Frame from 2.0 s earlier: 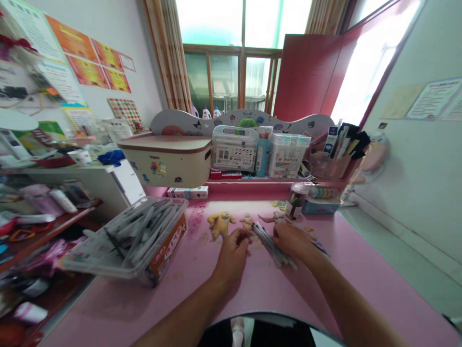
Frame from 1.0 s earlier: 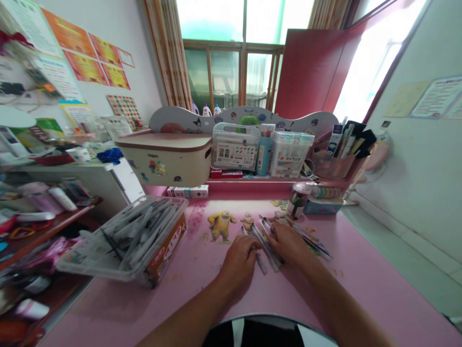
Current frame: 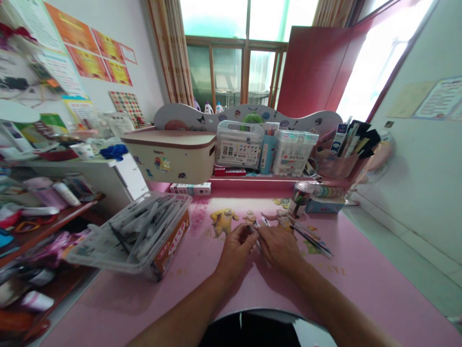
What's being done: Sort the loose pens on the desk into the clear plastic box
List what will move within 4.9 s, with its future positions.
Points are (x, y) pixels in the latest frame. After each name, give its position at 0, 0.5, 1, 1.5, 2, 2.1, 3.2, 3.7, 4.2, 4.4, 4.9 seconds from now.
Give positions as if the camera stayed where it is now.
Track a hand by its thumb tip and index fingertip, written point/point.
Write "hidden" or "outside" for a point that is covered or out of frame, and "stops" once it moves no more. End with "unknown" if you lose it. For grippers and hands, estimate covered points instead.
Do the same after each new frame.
gray pen: (253, 230) (249, 228) (266, 240) (247, 257) (235, 255) (233, 255) (237, 254) (231, 263) (238, 248) (238, 224) (238, 224)
left hand: (259, 236)/(259, 232) (240, 221)/(236, 226) (267, 256)/(268, 254) (258, 253)/(257, 257) (251, 249)/(250, 260) (250, 250)/(249, 261) (250, 246)/(250, 257) (255, 256)/(252, 269) (250, 235)/(250, 239) (249, 226)/(245, 226) (247, 224)/(244, 224)
right hand: (259, 237)/(256, 236) (264, 234)/(259, 230) (269, 224)/(269, 225) (264, 230)/(266, 236) (257, 250)/(256, 254) (257, 251)/(257, 257) (259, 247)/(255, 251) (256, 254)/(258, 263) (265, 233)/(261, 225) (264, 230)/(264, 245) (260, 234)/(261, 244)

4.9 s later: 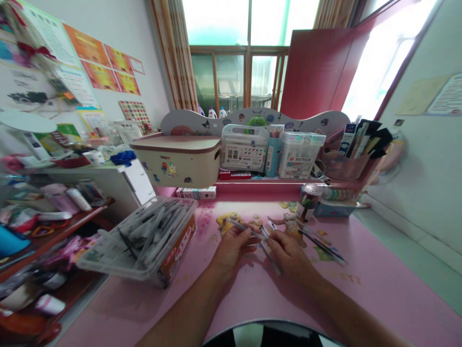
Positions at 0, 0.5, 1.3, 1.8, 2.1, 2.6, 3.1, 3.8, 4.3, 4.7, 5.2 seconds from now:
gray pen: (245, 228) (246, 229) (247, 230) (241, 226) (246, 229) (261, 229) (245, 241) (258, 252) (253, 249) (238, 224) (166, 203)
left hand: (254, 229)/(251, 229) (254, 229)/(253, 228) (255, 230)/(255, 228) (247, 223)/(243, 223) (253, 228)/(250, 227) (233, 230)/(230, 221) (249, 231)/(250, 233) (267, 253)/(267, 234) (261, 243)/(259, 235) (251, 230)/(250, 226) (166, 218)/(173, 219)
right hand: (268, 239)/(269, 250) (268, 237)/(269, 244) (268, 236)/(267, 242) (273, 239)/(276, 238) (265, 240)/(270, 245) (274, 245)/(282, 252) (271, 249)/(267, 244) (268, 245)/(256, 233) (267, 246)/(261, 226) (278, 235)/(274, 221) (278, 237)/(271, 223)

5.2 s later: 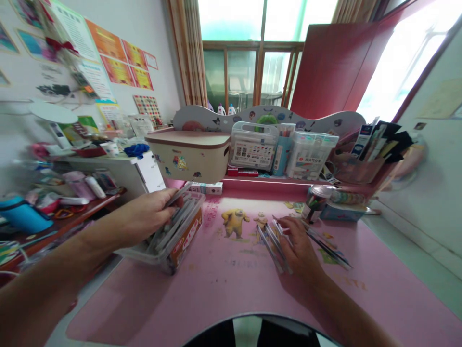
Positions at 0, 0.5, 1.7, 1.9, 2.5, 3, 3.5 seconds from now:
gray pen with dark tip: (269, 248) (269, 248) (269, 248) (269, 248) (269, 248) (261, 233) (257, 237)
left hand: (176, 209)/(182, 211) (171, 209)/(174, 205) (195, 216)/(193, 216) (256, 246)/(257, 252) (266, 242)/(264, 241) (269, 237)/(268, 234) (258, 235)/(257, 223)
right hand: (282, 236)/(276, 222) (282, 236)/(275, 224) (287, 231)/(283, 233) (287, 232)/(283, 234) (289, 236)/(290, 244) (268, 240)/(266, 245) (270, 246)/(267, 255)

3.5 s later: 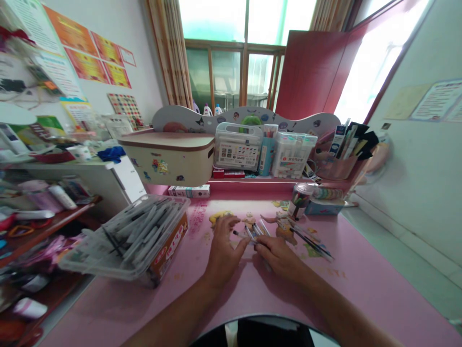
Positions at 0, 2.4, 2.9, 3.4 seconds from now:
gray pen with dark tip: (245, 238) (237, 227) stops
left hand: (246, 236)/(244, 224) (241, 224)/(239, 224) stops
right hand: (258, 246)/(255, 255) (255, 236)/(257, 249) (254, 238)/(257, 243) (257, 234)/(255, 242)

